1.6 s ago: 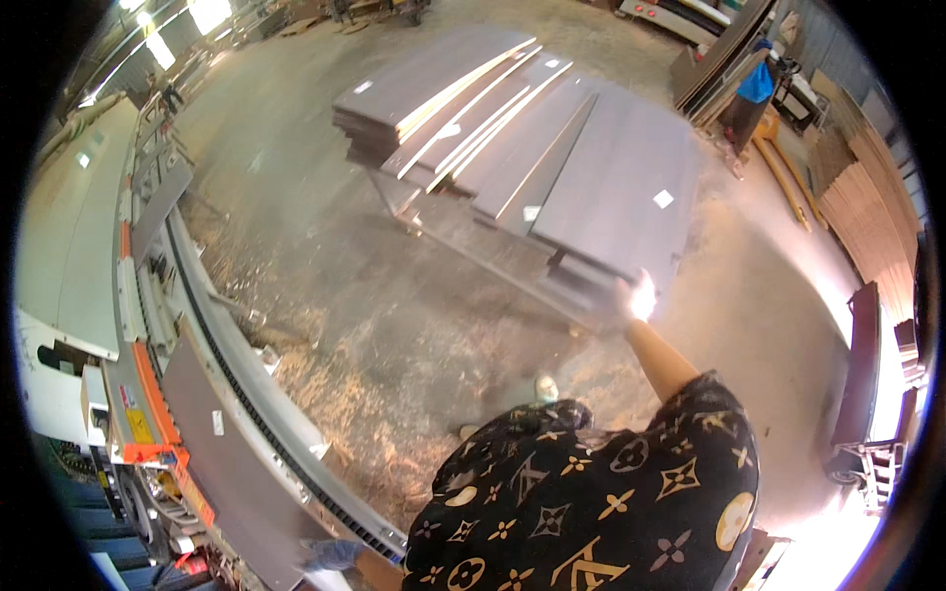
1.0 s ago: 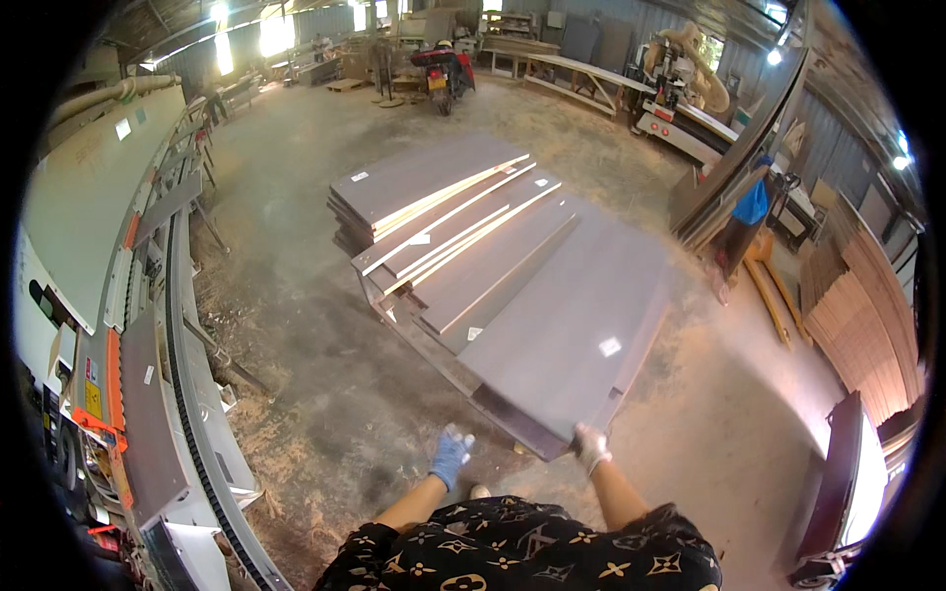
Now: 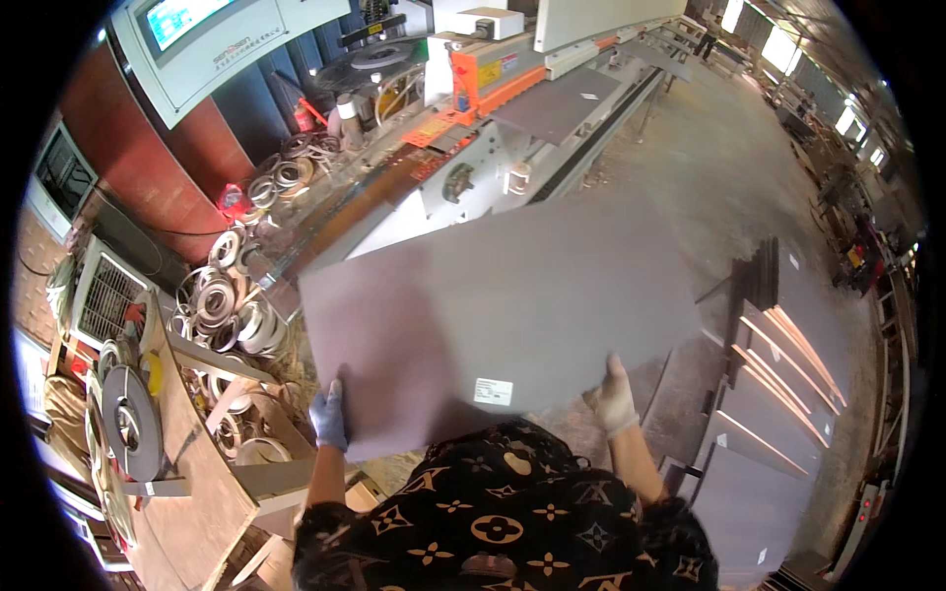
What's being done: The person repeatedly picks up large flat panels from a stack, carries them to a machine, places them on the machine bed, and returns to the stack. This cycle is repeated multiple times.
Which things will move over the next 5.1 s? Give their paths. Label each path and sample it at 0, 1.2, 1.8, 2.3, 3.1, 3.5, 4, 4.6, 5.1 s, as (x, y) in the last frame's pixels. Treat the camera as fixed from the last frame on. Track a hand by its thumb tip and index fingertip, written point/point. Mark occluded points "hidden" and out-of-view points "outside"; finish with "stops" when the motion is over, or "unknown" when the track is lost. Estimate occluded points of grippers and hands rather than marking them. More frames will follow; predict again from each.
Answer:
wide grey panel with mid-edge label: (495, 318) (376, 210) (421, 201) (478, 193) (601, 144) stops
wide grey panel with corner label: (746, 517) (746, 517) (746, 517) (746, 517) (736, 541) (720, 514) (643, 418) (404, 287) (373, 237)
left hand: (336, 383)/(341, 386) (296, 363)/(309, 356) (327, 323)/(340, 320) (370, 251)/(368, 247) (581, 369)/(581, 349) (644, 487)/(634, 485) (506, 365)/(503, 357) (311, 385)/(314, 381) (294, 343)/(310, 341)
right hand: (615, 352)/(594, 344) (461, 208)/(454, 217) (499, 180)/(487, 186) (664, 472)/(675, 481) (668, 590)/outside (622, 544)/(616, 535) (661, 503)/(650, 486) (503, 276)/(493, 275) (454, 222)/(446, 225)

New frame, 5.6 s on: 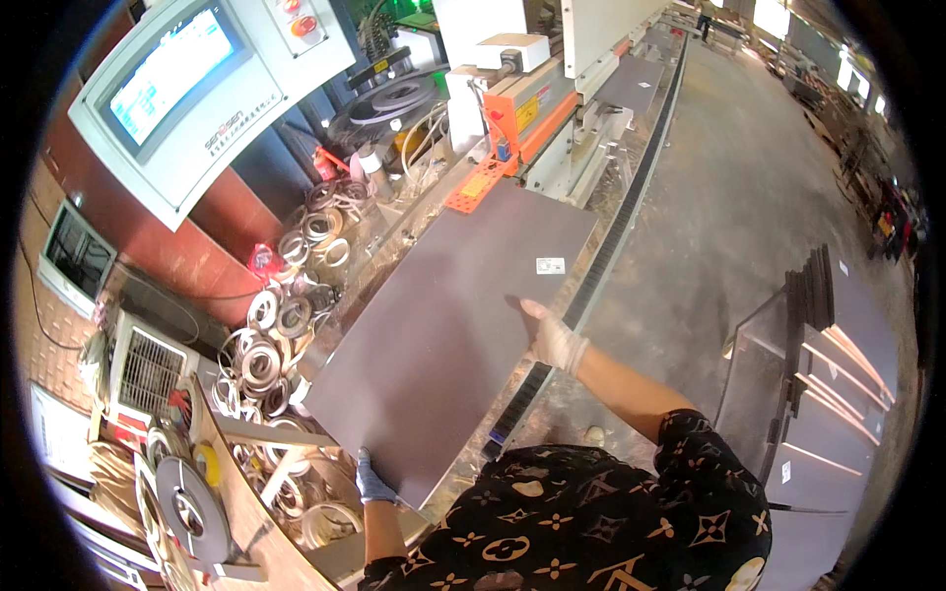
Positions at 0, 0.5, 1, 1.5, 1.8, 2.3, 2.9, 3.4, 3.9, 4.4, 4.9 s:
wide grey panel with corner label: (451, 337) (533, 286) (587, 264) (645, 223) (645, 223) (645, 223) (645, 223) (645, 223) (645, 223) (645, 223) hidden
long grey panel with label: hidden (792, 544) (803, 553) (801, 566) (759, 558) (673, 575) (413, 442) (377, 377) (483, 311) (589, 277) (813, 269)
left hand: (364, 447)/(378, 437) (401, 369)/(417, 366) (520, 333)/(515, 326) (700, 516)/(696, 518) (615, 477)/(604, 470) (423, 528)/(415, 512) (330, 522)/(336, 520) (432, 426)/(424, 388) (438, 416)/(437, 367) (474, 354)/(473, 304) (624, 362)/(620, 331)
right hand: (523, 299)/(506, 301) (575, 255)/(567, 247) (716, 582)/outside (691, 564)/(683, 554) (750, 582)/(742, 566) (722, 464)/(700, 453) (487, 336)/(479, 340) (463, 313)/(455, 325) (599, 343)/(589, 344) (720, 394)/(714, 393) (756, 488)/(744, 490)

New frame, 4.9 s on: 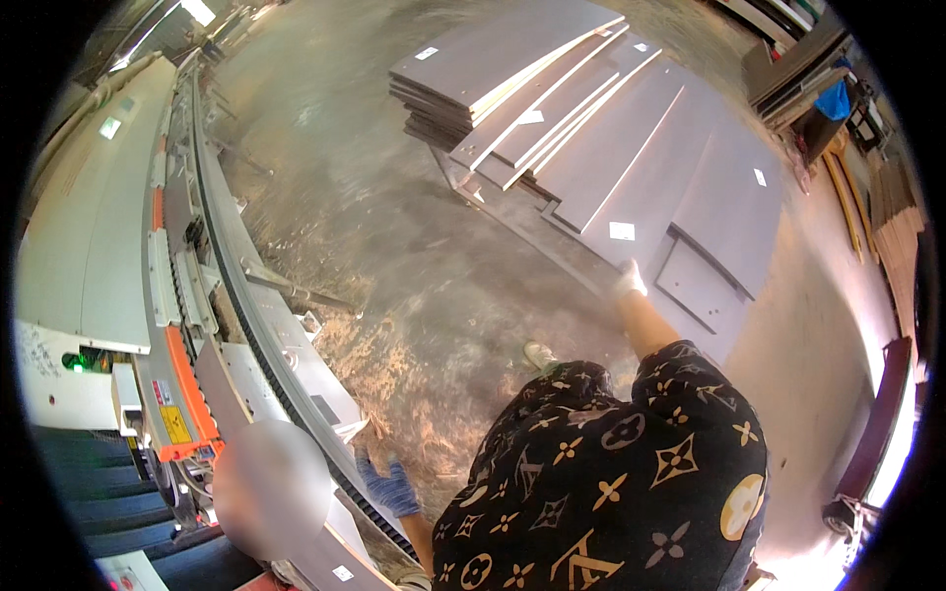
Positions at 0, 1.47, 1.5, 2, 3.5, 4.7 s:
long grey panel with end label: (650, 180) (603, 335) (574, 345) outside (310, 579) (192, 494)
narrow grey panel strip: hidden (617, 160) (617, 160) (617, 160) (617, 160) (561, 351)
left hand: (391, 454)/(361, 447) (497, 381)/(494, 363) (469, 391)/(466, 373) outside (398, 575)/(359, 572) (520, 442)/(476, 431)
right hand: (625, 256)/(622, 264) (641, 342)/(617, 336) (667, 323)/(637, 319) (461, 425)/(452, 430) (341, 499)/(337, 477) (564, 331)/(558, 326)

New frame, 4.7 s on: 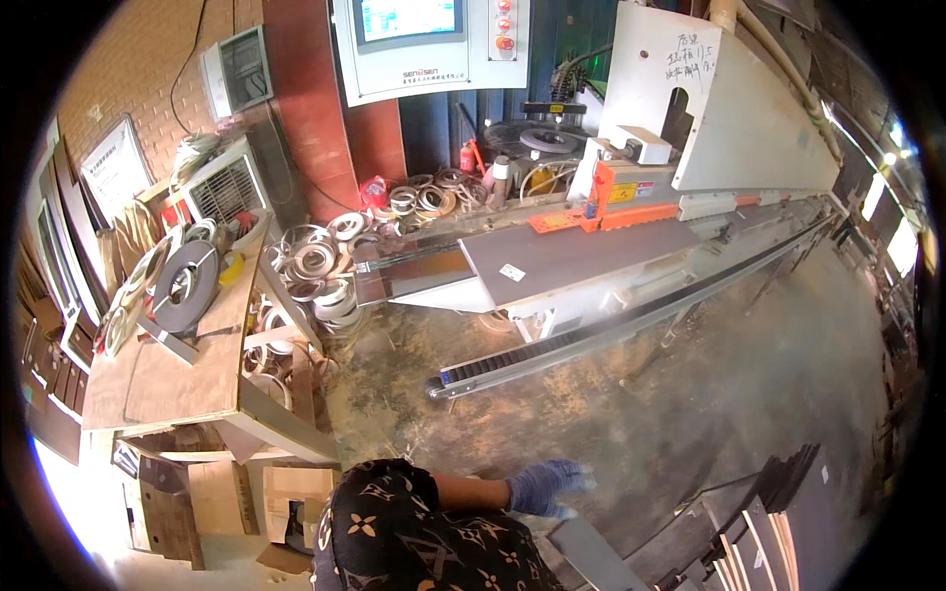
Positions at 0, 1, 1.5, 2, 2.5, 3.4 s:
narrow grey panel strip: (594, 558) (462, 297) (441, 247) (445, 238) (449, 241) (513, 246)
left hand: (570, 515)/(593, 484) (398, 359)/(408, 326) (414, 284)/(413, 264) (376, 286)/(361, 262) (368, 290)/(348, 272) (447, 260)/(424, 237)
right hand: (609, 565)/(605, 560) (553, 468)/(551, 465) (545, 456)/(542, 456) (541, 458)/(541, 459) (537, 450)/(536, 450) (578, 552)/(578, 552)

